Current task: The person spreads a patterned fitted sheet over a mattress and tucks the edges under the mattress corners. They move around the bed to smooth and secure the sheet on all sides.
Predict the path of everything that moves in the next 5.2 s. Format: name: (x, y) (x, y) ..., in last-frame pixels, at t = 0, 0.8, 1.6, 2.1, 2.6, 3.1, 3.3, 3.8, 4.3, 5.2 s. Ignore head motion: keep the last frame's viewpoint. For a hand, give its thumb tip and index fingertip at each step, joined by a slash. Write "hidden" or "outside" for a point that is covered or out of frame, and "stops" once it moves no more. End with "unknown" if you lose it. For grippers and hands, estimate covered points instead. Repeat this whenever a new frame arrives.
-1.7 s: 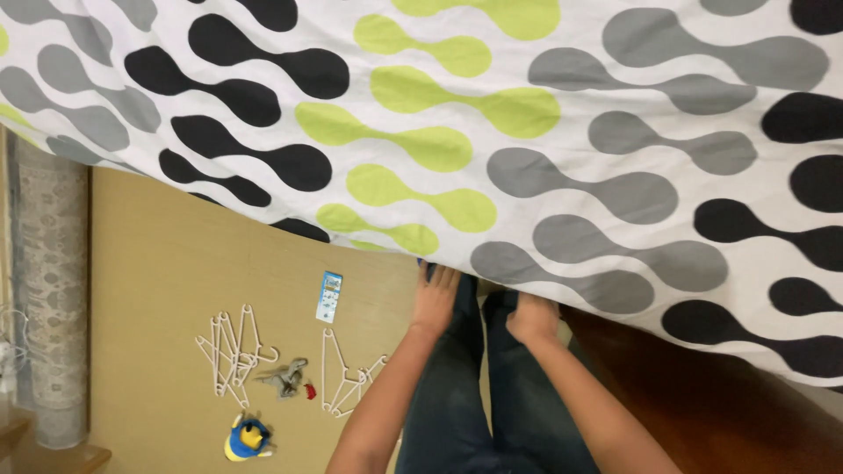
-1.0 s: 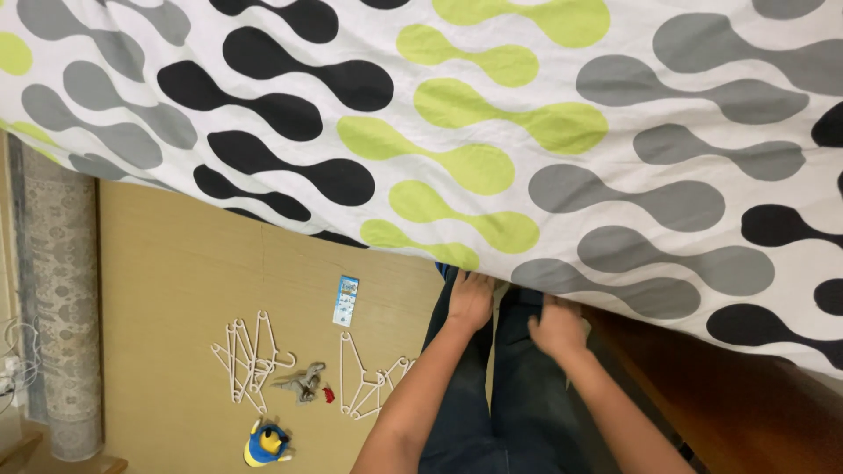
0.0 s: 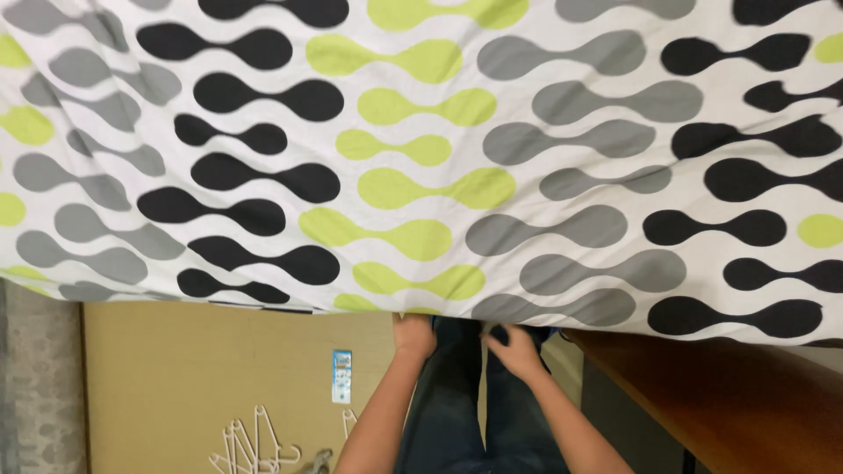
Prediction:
patterned fitted sheet: (428, 158) (517, 143) (555, 126) (551, 115) (540, 126) (530, 121) (541, 131) (572, 125) (552, 124) (505, 166)
left hand: (429, 326)/(427, 302) (437, 313)/(454, 309) (481, 335)/(497, 331) (497, 347)/(497, 346) (520, 345)/(519, 343) (527, 337)/(526, 335) (521, 328)/(521, 326) (511, 316)/(513, 310) (530, 343)/(525, 316) (492, 314)/(494, 308)
right hand: (490, 343)/(499, 317) (716, 351)/(680, 356) outside outside outside outside outside (744, 341)/(765, 330) (614, 357)/(607, 324) (611, 331)/(608, 323)

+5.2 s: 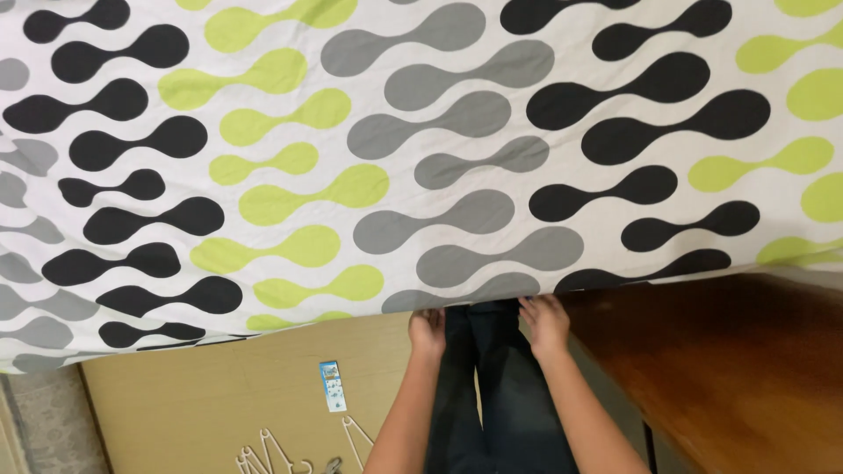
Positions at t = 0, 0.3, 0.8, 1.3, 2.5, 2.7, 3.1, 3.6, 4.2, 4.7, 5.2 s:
patterned fitted sheet: (402, 158) (406, 159) (414, 169) (420, 179) (418, 184) (421, 184) (415, 179) (414, 179) (399, 185) (377, 199) (377, 185)
left hand: (425, 304)/(428, 298) (420, 304)/(426, 300) (444, 302)/(449, 300) (436, 304)/(450, 300) (425, 302)/(414, 294) (428, 301)/(423, 297) (433, 299)/(436, 292) (376, 301)/(389, 297) (325, 307)/(329, 300) (320, 346)/(328, 355) (330, 336)/(335, 332)
right hand: (536, 298)/(536, 290) (556, 291)/(546, 286) (543, 286)/(540, 283) (559, 300)/(541, 302) (536, 291)/(542, 287) (536, 291)/(537, 290) (535, 297)/(530, 301) (531, 309)/(531, 311) (532, 294)/(521, 295) (529, 305)/(525, 312) (542, 323)/(552, 315)

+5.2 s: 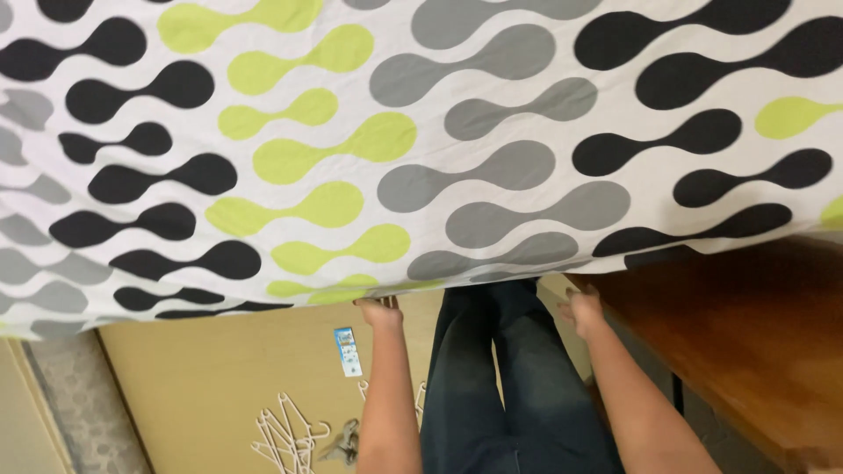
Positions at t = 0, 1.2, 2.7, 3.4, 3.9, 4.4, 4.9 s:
patterned fitted sheet: (402, 145) (470, 69) outside outside outside (630, 2) (599, 12)
left hand: (356, 300)/(359, 297) (453, 275)/(460, 273) (658, 280)/(653, 272) (731, 262)/(747, 226) (759, 256)/(742, 213) (738, 260)/(730, 226) (707, 254)/(691, 230)
right hand: (572, 287)/(582, 279) (795, 247)/(756, 242) outside outside outside outside outside

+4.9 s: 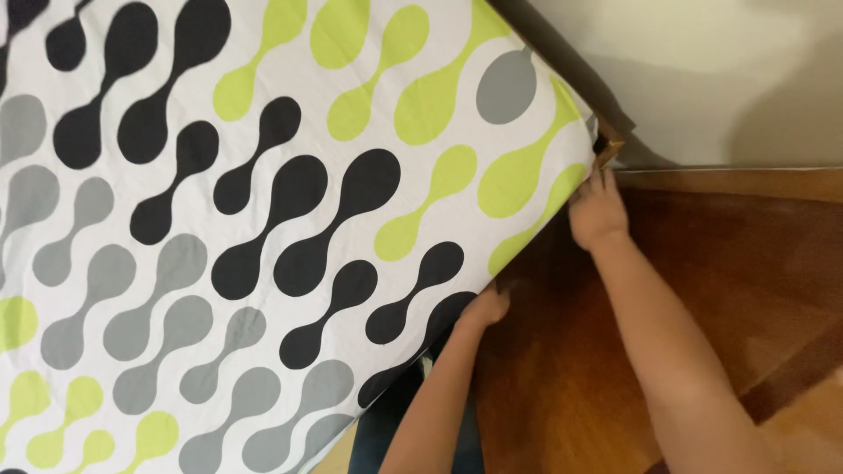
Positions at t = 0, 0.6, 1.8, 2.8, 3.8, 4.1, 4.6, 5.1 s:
patterned fitted sheet: (257, 211) (239, 195) (203, 284) (214, 302) (232, 326) (237, 315) (205, 322) (229, 288)
left hand: (509, 288)/(491, 269) (484, 330)/(467, 294) (431, 378)/(422, 345) (410, 376)/(412, 360) (375, 421)/(360, 397) (379, 408)/(364, 391) (371, 439)/(344, 408) (439, 364)/(434, 332)
right hand: (577, 214)/(574, 187) (520, 264)/(513, 232) (458, 326)/(458, 302) (455, 329)/(452, 294) (401, 375)/(398, 358) (408, 370)/(411, 354) (428, 386)/(413, 351) (478, 308)/(472, 285)

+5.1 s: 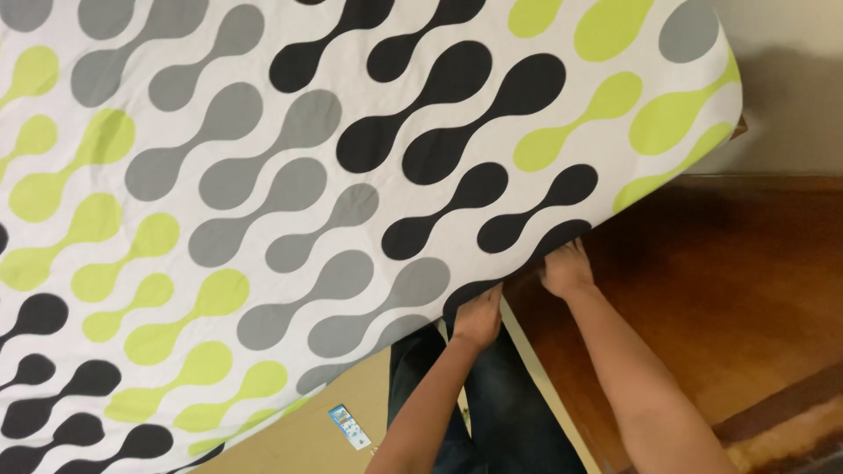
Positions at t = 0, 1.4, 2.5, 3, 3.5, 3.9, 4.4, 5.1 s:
patterned fitted sheet: (310, 187) (339, 162) (336, 154) (314, 182) (313, 220) (300, 241) (260, 267) (274, 266)
left hand: (497, 312)/(499, 281) (483, 278)/(494, 255) (477, 273)/(491, 245) (475, 311)/(474, 301) (461, 324)/(455, 320) (447, 361)/(423, 328) (370, 390)/(352, 359) (369, 382)/(352, 357)
right hand: (549, 267)/(546, 246) (615, 216)/(574, 204) (687, 160)/(636, 149) (588, 249)/(589, 239) (497, 293)/(498, 269) (475, 318)/(473, 293) (402, 363)/(386, 339) (382, 376)/(373, 354)

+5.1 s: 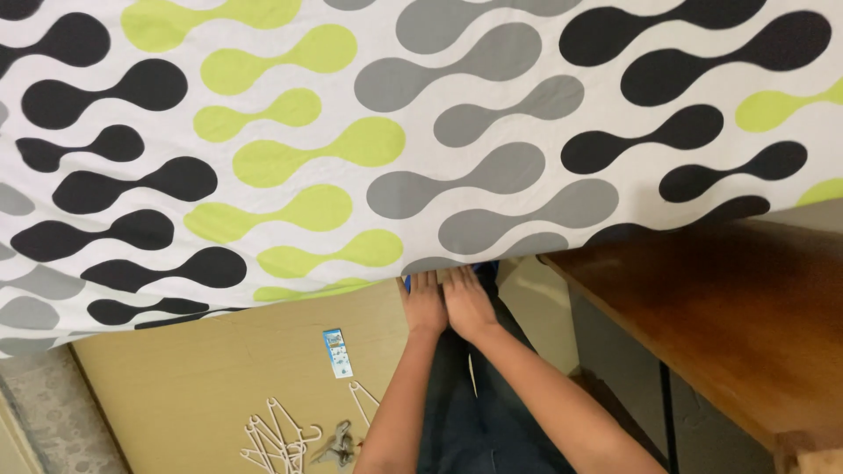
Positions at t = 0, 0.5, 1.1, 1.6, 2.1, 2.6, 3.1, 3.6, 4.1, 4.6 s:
patterned fitted sheet: (389, 140) (384, 146) (412, 153) (400, 173) (378, 163) (346, 163) (279, 167) (280, 167) (301, 166) (296, 177)
left hand: (438, 293)/(429, 264) (447, 303)/(440, 268) (457, 274)/(450, 265) (439, 291)/(421, 266) (399, 284)/(389, 265) (390, 295)/(388, 272) (355, 312)/(361, 286) (365, 306)/(360, 282) (367, 292)/(362, 272) (367, 316)/(352, 284)
right hand: (456, 291)/(454, 267) (466, 294)/(457, 272) (468, 285)/(456, 262) (444, 282)/(427, 269) (417, 288)/(396, 266) (394, 301)/(381, 275) (388, 302)/(383, 276) (386, 298)/(386, 268) (390, 305)/(384, 277) (381, 299)/(378, 266)

